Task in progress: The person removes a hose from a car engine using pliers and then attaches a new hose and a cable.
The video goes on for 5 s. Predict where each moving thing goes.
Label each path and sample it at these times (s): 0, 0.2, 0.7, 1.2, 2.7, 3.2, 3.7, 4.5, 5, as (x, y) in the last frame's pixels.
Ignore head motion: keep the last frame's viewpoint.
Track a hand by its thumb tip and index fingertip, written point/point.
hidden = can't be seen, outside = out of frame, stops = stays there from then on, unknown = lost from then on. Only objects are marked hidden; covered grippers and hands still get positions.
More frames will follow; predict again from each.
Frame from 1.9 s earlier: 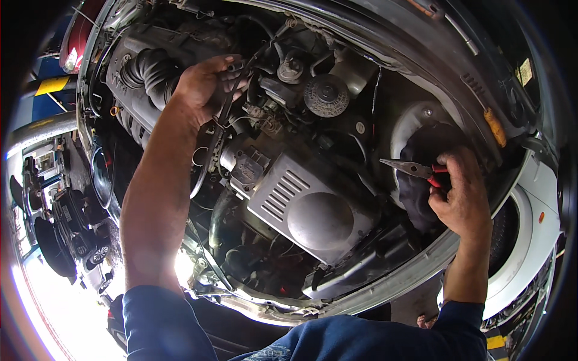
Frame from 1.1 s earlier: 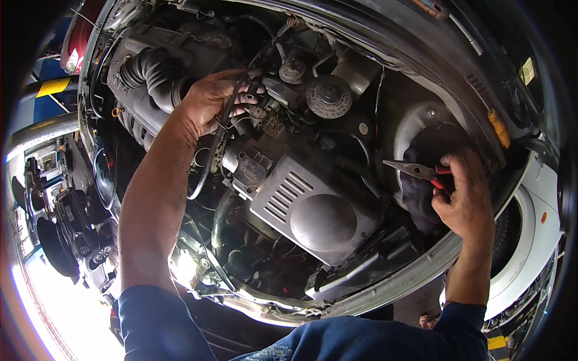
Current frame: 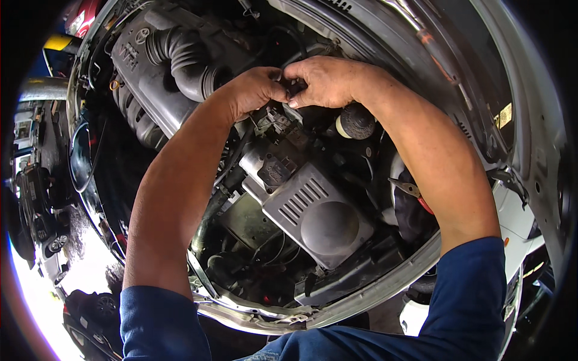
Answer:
short curved black rubber hose: (292, 88) (294, 99) (294, 100) hidden hidden hidden hidden hidden hidden
left hand: (292, 97)/(297, 82) (282, 82)/(290, 82) (283, 93)/(291, 86) (293, 95)/(301, 90) (295, 83)/(300, 79) (296, 85)/(302, 79) (295, 87)/(301, 80) (299, 81)/(295, 80) (295, 82)/(296, 78)
right hand: (292, 102)/(288, 86) (306, 107)/(297, 95) (305, 103)/(291, 94) (313, 105)/(303, 103) (315, 101)/(310, 100) (314, 104)/(309, 104) (314, 108)/(306, 108) (320, 100)/(311, 94) (319, 95)/(316, 85)

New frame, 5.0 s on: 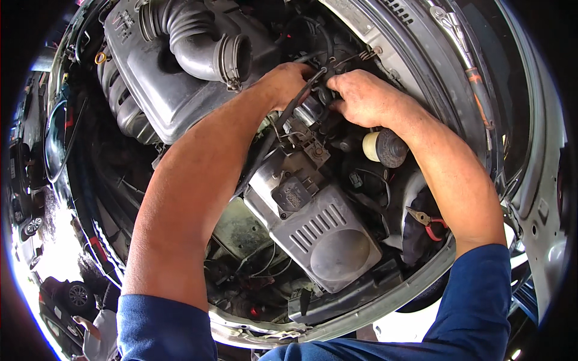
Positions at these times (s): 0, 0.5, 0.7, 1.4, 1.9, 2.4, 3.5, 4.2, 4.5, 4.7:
left hand: (313, 83)/(312, 78) (306, 85)/(307, 77) (293, 91)/(297, 82) (291, 121)/(284, 119) (295, 121)/(287, 123) (294, 118)/(287, 117) (236, 124)/(244, 113) (197, 128)/(202, 118) (207, 133)/(208, 114) (223, 134)/(235, 115)
right hand: (338, 102)/(335, 91) (332, 100)/(332, 91) (335, 103)/(321, 99) (336, 115)/(332, 111) (325, 117)/(320, 112) (332, 114)/(332, 111) (428, 200)/(428, 178) stops

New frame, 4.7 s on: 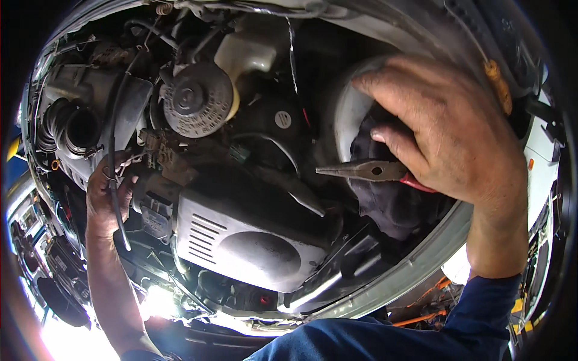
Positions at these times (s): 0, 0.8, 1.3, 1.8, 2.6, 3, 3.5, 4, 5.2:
red-handled needle-nose pliers: (381, 171) (381, 171) (381, 171) (381, 171) (381, 171) (381, 171) (381, 171) (396, 174) (180, 70)
left hand: (132, 174)/(130, 153) (134, 155)/(133, 130) (168, 137)/(172, 151) (195, 116)/(207, 124) (184, 112)/(202, 124) (182, 115)/(201, 125) (177, 114)/(194, 129) (160, 136)/(171, 133) (160, 114)/(166, 105)
right hand: (390, 127)/(374, 87) (360, 98)/(355, 77) (182, 95)/(184, 89) (199, 80)/(211, 76) (223, 73)/(230, 68) (226, 82)/(232, 76) (226, 89)/(232, 84) (360, 156)/(383, 120) (197, 53)/(188, 44)

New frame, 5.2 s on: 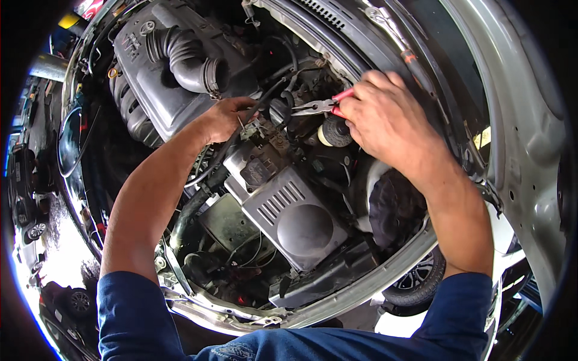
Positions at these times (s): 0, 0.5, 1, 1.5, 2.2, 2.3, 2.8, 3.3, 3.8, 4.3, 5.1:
red-handled needle-nose pliers: (324, 106) (297, 104) (293, 103) (296, 104) (297, 102) (298, 99) (298, 103) (298, 103) (297, 106) (296, 108) (290, 110)
left hand: (258, 112)/(258, 109) (255, 132)/(260, 126) (250, 141)/(257, 134) (206, 222)/(211, 218) (247, 145)/(252, 124) (247, 140)/(259, 123) (260, 142)/(274, 110) (259, 144)/(272, 113) (260, 140)/(274, 112) (261, 141)/(277, 114) (258, 142)/(279, 116)
right hand: (354, 113)/(353, 107) (322, 104)/(321, 105) (317, 100)/(316, 99) (317, 98)/(318, 97) (321, 99)/(318, 95) (320, 96)/(317, 93) (321, 100)/(317, 98) (315, 94)/(319, 85) (326, 95)/(324, 88) (323, 95)/(323, 89) (315, 96)/(312, 89)

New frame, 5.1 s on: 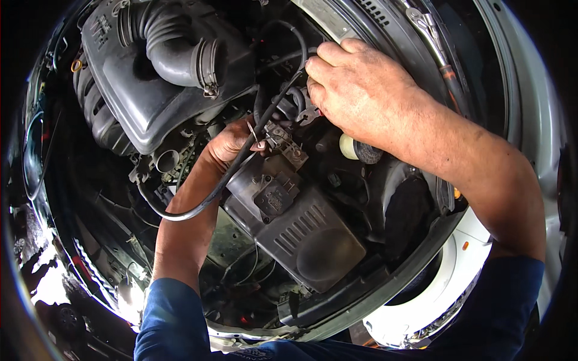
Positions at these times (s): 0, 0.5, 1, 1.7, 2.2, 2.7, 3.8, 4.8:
red-handled needle-nose pliers: (310, 115) (305, 116) (309, 113) (306, 108) (300, 110) hidden (296, 99) (306, 110)
left hand: (260, 150)/(282, 116) (267, 146)/(276, 117) (268, 142)/(266, 105) (278, 131)/(285, 114) (281, 132)/(289, 116) (294, 128)/(303, 113) (288, 128)/(298, 122) (262, 124)/(274, 122)
right hand: (339, 99)/(335, 89) (337, 101)/(326, 86) (348, 109)/(343, 103) (343, 110)/(337, 102) (326, 112)/(328, 107) (303, 108)/(304, 101) (269, 58)/(277, 56) (322, 38)/(316, 50)

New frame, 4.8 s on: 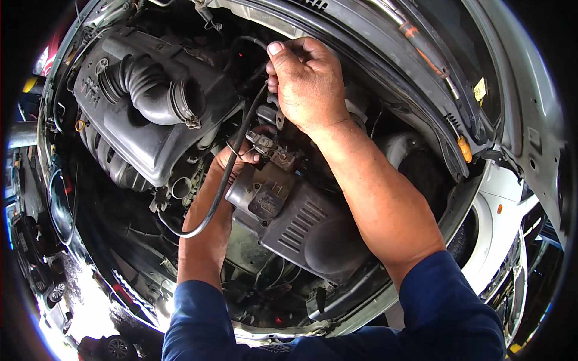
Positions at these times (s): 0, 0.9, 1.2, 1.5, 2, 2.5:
red-handled needle-nose pliers: (280, 116) (280, 112) (278, 109) (271, 111) (268, 116) (273, 115)
left hand: (252, 137)/(266, 131) (258, 136)/(273, 130) (258, 138)/(274, 130) (262, 138)/(277, 130) (266, 139)/(282, 129) (267, 138)/(284, 128)
right hand: (271, 45)/(273, 57) (277, 43)/(282, 52) (264, 54)/(269, 55) (270, 70)/(268, 64) (279, 82)/(259, 68) (267, 54)/(273, 56)

